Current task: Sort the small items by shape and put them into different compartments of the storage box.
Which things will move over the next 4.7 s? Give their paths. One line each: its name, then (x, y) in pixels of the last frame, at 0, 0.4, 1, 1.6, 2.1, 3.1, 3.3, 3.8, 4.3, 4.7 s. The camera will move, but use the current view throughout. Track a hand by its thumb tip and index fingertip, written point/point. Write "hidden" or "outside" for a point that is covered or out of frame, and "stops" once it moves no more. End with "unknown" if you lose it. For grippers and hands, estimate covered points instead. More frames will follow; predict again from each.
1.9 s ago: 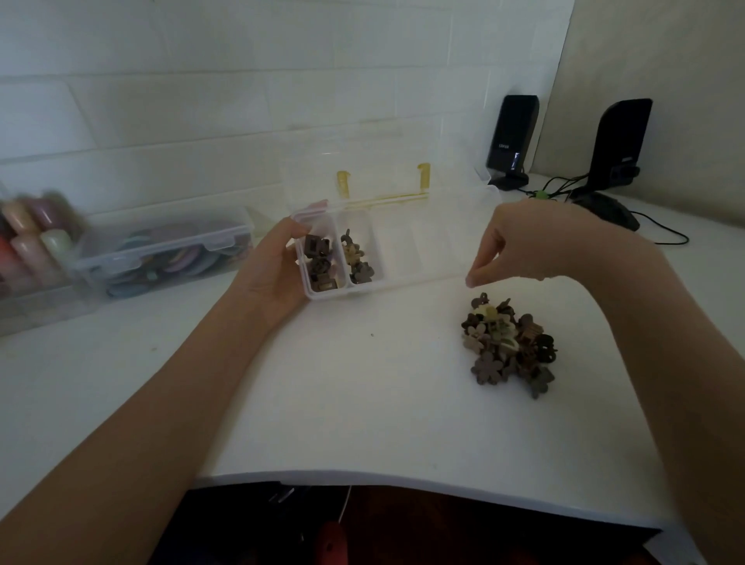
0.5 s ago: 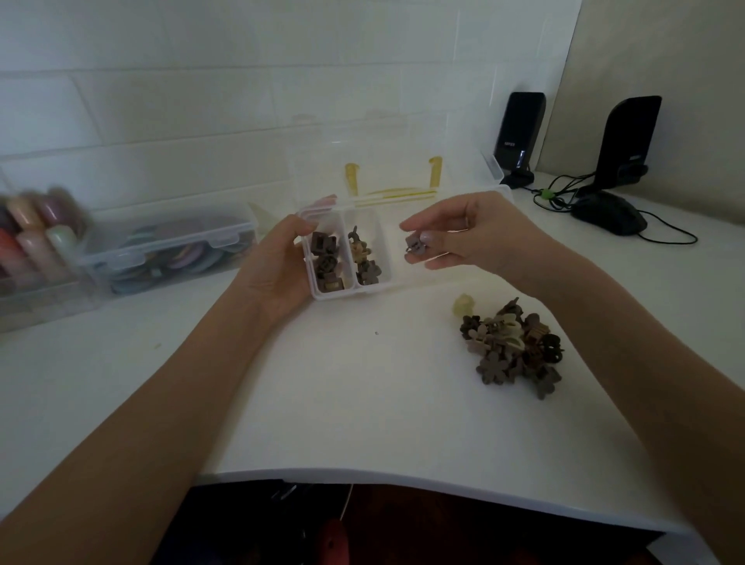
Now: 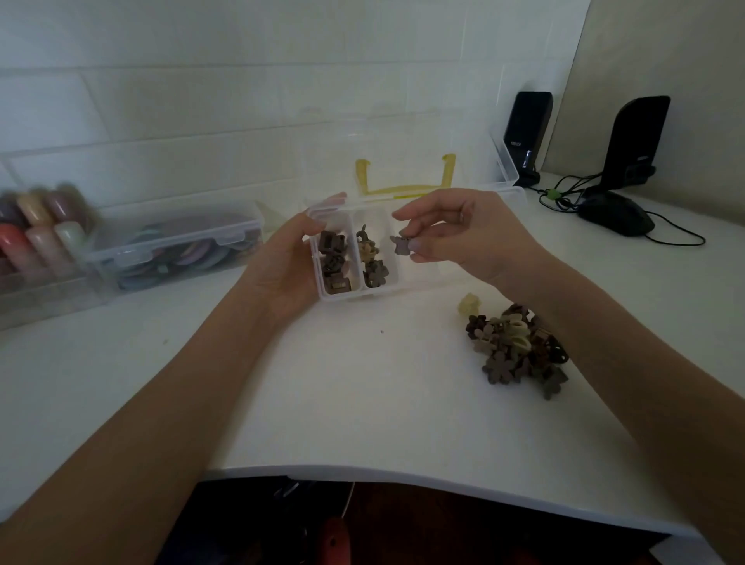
clear compartment storage box with yellow handle: (407, 192) (409, 191) (407, 194) (416, 209) (408, 220) (408, 218) (407, 207) (404, 211) (410, 204) (424, 222)
mauve butterfly hair clip: (402, 245) (399, 241) (401, 242) (411, 264) (398, 277) (399, 276) (405, 277) (408, 278) (412, 279) (416, 280)
cream flower hair clip: (469, 304) (469, 304) (469, 304) (469, 304) (469, 304) (406, 259) (392, 249) (388, 236) (377, 238) (377, 240)
dark brown flower hair clip: (476, 326) (476, 326) (476, 326) (476, 326) (476, 326) (456, 328) (437, 336) stops
left hand: (339, 232)/(351, 199) (338, 231)/(350, 200) (342, 226)/(354, 199) (343, 232)/(354, 198) (328, 224)/(346, 199) (325, 230)/(341, 197) (332, 226)/(345, 194) (354, 225)/(370, 204) (353, 223)/(366, 203) (347, 224)/(364, 200)
right hand: (412, 250)/(399, 221) (408, 245)/(398, 218) (412, 239)/(401, 216) (409, 249)/(399, 242) (439, 300)/(454, 299) (435, 298)/(440, 295) (391, 260)/(387, 245) (400, 245)/(407, 246) (402, 224)/(391, 216) (430, 336)/(406, 324)

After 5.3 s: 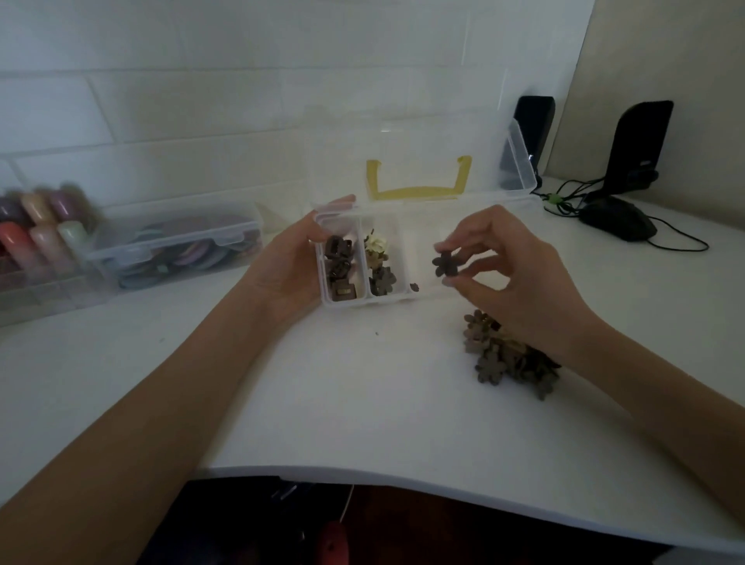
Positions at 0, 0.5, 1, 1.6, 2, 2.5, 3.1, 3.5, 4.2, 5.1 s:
clear compartment storage box with yellow handle: (426, 225) (437, 225) (432, 216) (418, 224) (407, 224) (403, 222) (407, 221) (415, 221) (425, 218) (420, 223)
mauve butterfly hair clip: (414, 288) (420, 292) (412, 288) (403, 283) (399, 279) (398, 278) (399, 279) (406, 284) (413, 290) (400, 290)
cream flower hair clip: (376, 243) (383, 247) (383, 245) (369, 245) (363, 244) (361, 242) (364, 243) (369, 245) (377, 250) (366, 248)
dark brown flower hair clip: (446, 264) (442, 257) (382, 283) (368, 280) (365, 272) (365, 271) (368, 272) (373, 279) (379, 284) (364, 287)
brown open-loop hair clip: hidden hidden hidden hidden (500, 313) (482, 312) (451, 319) (431, 275) (437, 240) (452, 241)
taupe flower hair clip: hidden hidden hidden (476, 320) (476, 320) (461, 321) (437, 330) (437, 337) stops
pinkish beige flower hair clip: (475, 338) (475, 338) (475, 338) (475, 338) (475, 338) (475, 338) (460, 341) stops
left hand: (341, 228)/(366, 201) (347, 235)/(373, 204) (349, 231)/(374, 204) (330, 231)/(352, 202) (329, 231)/(342, 207) (325, 232)/(340, 198) (325, 232)/(344, 198) (336, 239)/(355, 200) (343, 234)/(367, 203) (321, 240)/(356, 205)
right hand: (444, 280)/(449, 245) (443, 269)/(448, 247) (383, 283)/(383, 276) (425, 259)/(433, 277) (485, 292)/(492, 295) (482, 303)/(480, 312) (450, 327)/(436, 316) (431, 289)/(431, 263) (438, 248)/(432, 227) (451, 250)/(452, 237)

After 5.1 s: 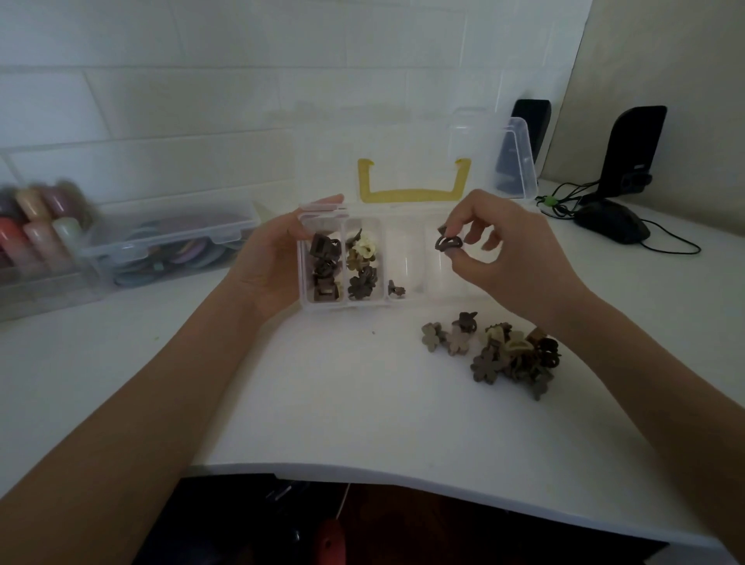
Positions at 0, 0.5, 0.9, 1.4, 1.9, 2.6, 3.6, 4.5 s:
clear compartment storage box with yellow handle: (417, 222) (415, 224) (404, 223) (403, 223) (405, 222) (405, 223) (404, 224) (444, 229)
brown open-loop hair clip: (448, 241) (433, 282) (425, 277) (424, 275) (425, 277) (425, 278) (426, 277) hidden
dark brown star hair clip: (467, 322) (467, 322) (467, 322) (465, 323) (450, 273) (458, 237) hidden hidden
taupe flower hair clip: (433, 335) (433, 335) (433, 335) (433, 335) (433, 335) (433, 335) (430, 336) (402, 278)
left hand: (319, 238)/(354, 204) (317, 237)/(352, 202) (313, 232)/(337, 204) (309, 236)/(335, 206) (308, 233)/(339, 205) (307, 232)/(339, 204) (311, 233)/(340, 203) (359, 233)/(365, 226)
right hand: (447, 250)/(449, 236) (447, 253)/(429, 248) (471, 271)/(445, 292) (465, 311)/(450, 319) (441, 263)/(441, 270) (466, 239)/(463, 239) (420, 329)/(423, 326) (402, 275)/(391, 272)

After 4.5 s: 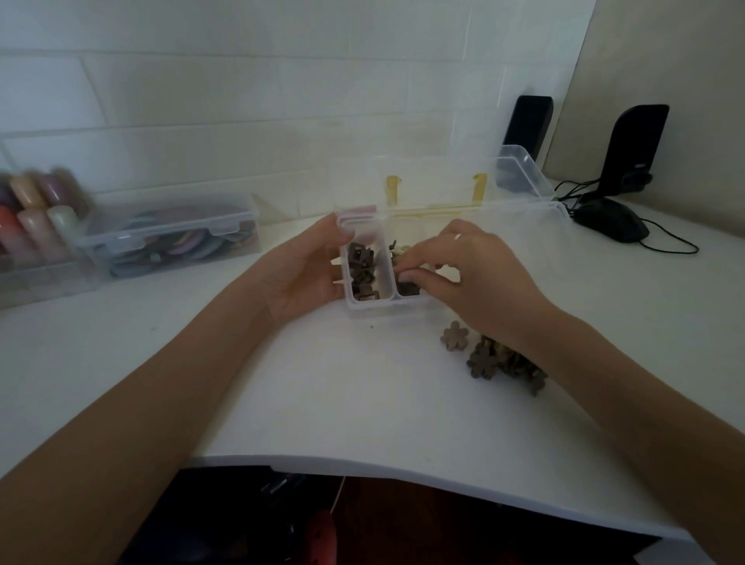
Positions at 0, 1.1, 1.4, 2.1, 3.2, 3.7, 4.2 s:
clear compartment storage box with yellow handle: (445, 224) (420, 224) (431, 209) (432, 220) (412, 230) (419, 228) (430, 222)
cream flower hair clip: hidden (370, 243) (393, 251) hidden hidden hidden hidden
taupe flower hair clip: (402, 273) (370, 269) (395, 281) hidden hidden hidden hidden
pinkish beige flower hair clip: (454, 337) (432, 306) (422, 235) (399, 239) (360, 238) (368, 241) (388, 246)
brown flower hair clip: (481, 362) (481, 362) (481, 362) (481, 362) (472, 352) (422, 289) (413, 260)
left hand: (359, 226)/(365, 220) (327, 225)/(354, 209) (355, 234)/(379, 216) (370, 232)/(382, 219) (321, 226)/(346, 215) (329, 231)/(355, 214) (367, 232)/(376, 221)
right hand: (402, 270)/(391, 266) (413, 300)/(428, 303) (431, 233)/(423, 228) (415, 255)/(401, 243) (464, 343)/(472, 339) (420, 272)/(426, 274) (418, 250)/(420, 250)

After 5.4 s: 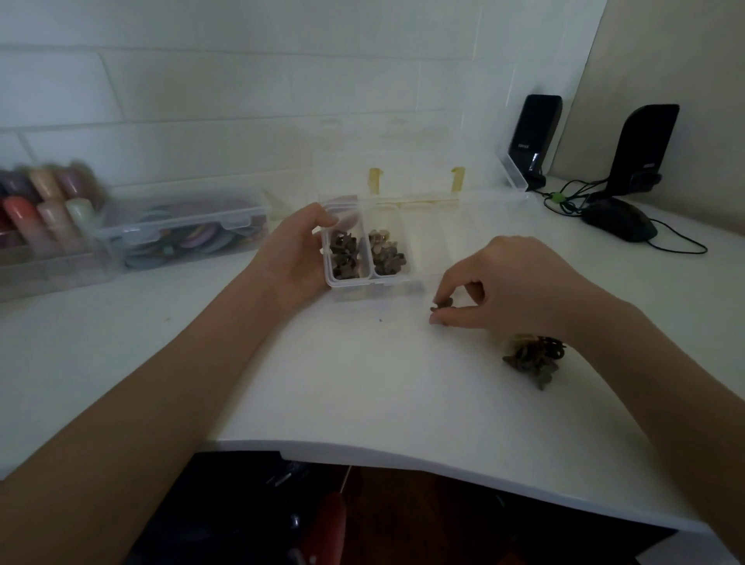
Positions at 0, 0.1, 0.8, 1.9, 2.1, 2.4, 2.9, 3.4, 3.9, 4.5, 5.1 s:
clear compartment storage box with yellow handle: (427, 224) (428, 224) (444, 217) (448, 224) (445, 223) (442, 233) (434, 230) (436, 225) (441, 219) stops
brown flower hair clip: (392, 261) (391, 261) (429, 278) (424, 275) (426, 273) (408, 262) (401, 257) (403, 261) (406, 267) stops
brown flower hair clip: (442, 305) (440, 305) (424, 241) (414, 251) (411, 250) (394, 242) (388, 238) (389, 240) (393, 246) stops
ivory claw hair clip: (501, 326) (501, 326) (501, 326) (501, 326) (501, 326) (501, 326) (498, 325) (467, 269) (468, 240) (474, 238) (468, 233)
left hand: (341, 228)/(357, 217) (341, 229)/(360, 218) (387, 241)/(398, 222) (378, 238)/(391, 225) (386, 237)/(392, 224) (357, 231)/(370, 221) (352, 225)/(360, 218) (354, 226)/(369, 214) (365, 219)/(381, 199) stops
right hand: (424, 310)/(437, 302) (424, 308)/(434, 304) (438, 236)/(428, 232) (421, 248)/(421, 264) (428, 231)/(421, 248) (461, 283)/(467, 294) (496, 316)/(483, 308) (470, 268)/(459, 267) (471, 233)/(459, 236) (472, 223)/(455, 226) (467, 238)/(461, 223)

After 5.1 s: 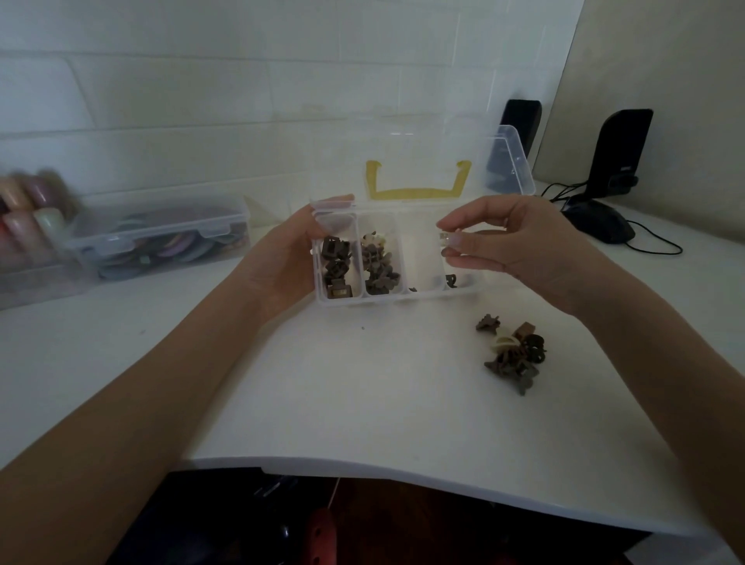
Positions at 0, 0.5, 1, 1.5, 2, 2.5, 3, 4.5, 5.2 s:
clear compartment storage box with yellow handle: (424, 221) (423, 221) (423, 219) (410, 219) (394, 221) (387, 222) stops
mauve butterfly hair clip: (412, 290) (412, 290) (413, 291) (385, 289) (372, 287) (365, 285) (361, 284) (365, 278) (365, 275)
brown open-loop hair clip: (451, 281) (451, 281) (452, 282) (426, 285) (411, 284) (404, 282) (400, 280) (410, 270) (408, 268)
dark brown star hair clip: hidden hidden hidden (459, 289) (443, 285) (435, 283) (430, 280) hidden hidden
brown flower hair clip: (387, 276) (386, 278) (386, 278) (355, 275) (340, 274) (334, 272) (330, 271) (343, 268) (342, 266)
brown flower hair clip: (372, 254) (373, 256) (373, 256) (346, 254) (331, 253) (323, 252) (319, 250) (330, 244) (329, 242)
ivory claw hair clip: (447, 239) (435, 245) (433, 248) (457, 218) (466, 227) (472, 225) (475, 228) hidden hidden
left hand: (344, 228)/(364, 203) (347, 234)/(363, 203) (338, 227)/(362, 203) (320, 232)/(344, 200) (286, 225)/(323, 200) (280, 225)/(315, 204) (278, 225)/(314, 204) (289, 221)/(317, 209) (290, 223)/(317, 214)
right hand: (446, 244)/(440, 229) (439, 254)/(431, 235) (436, 256)/(427, 231) (458, 218)/(455, 202) (460, 204)/(461, 217) (468, 198)/(462, 207) (468, 204)/(468, 213) (440, 277)/(441, 279) (483, 329)/(491, 330)

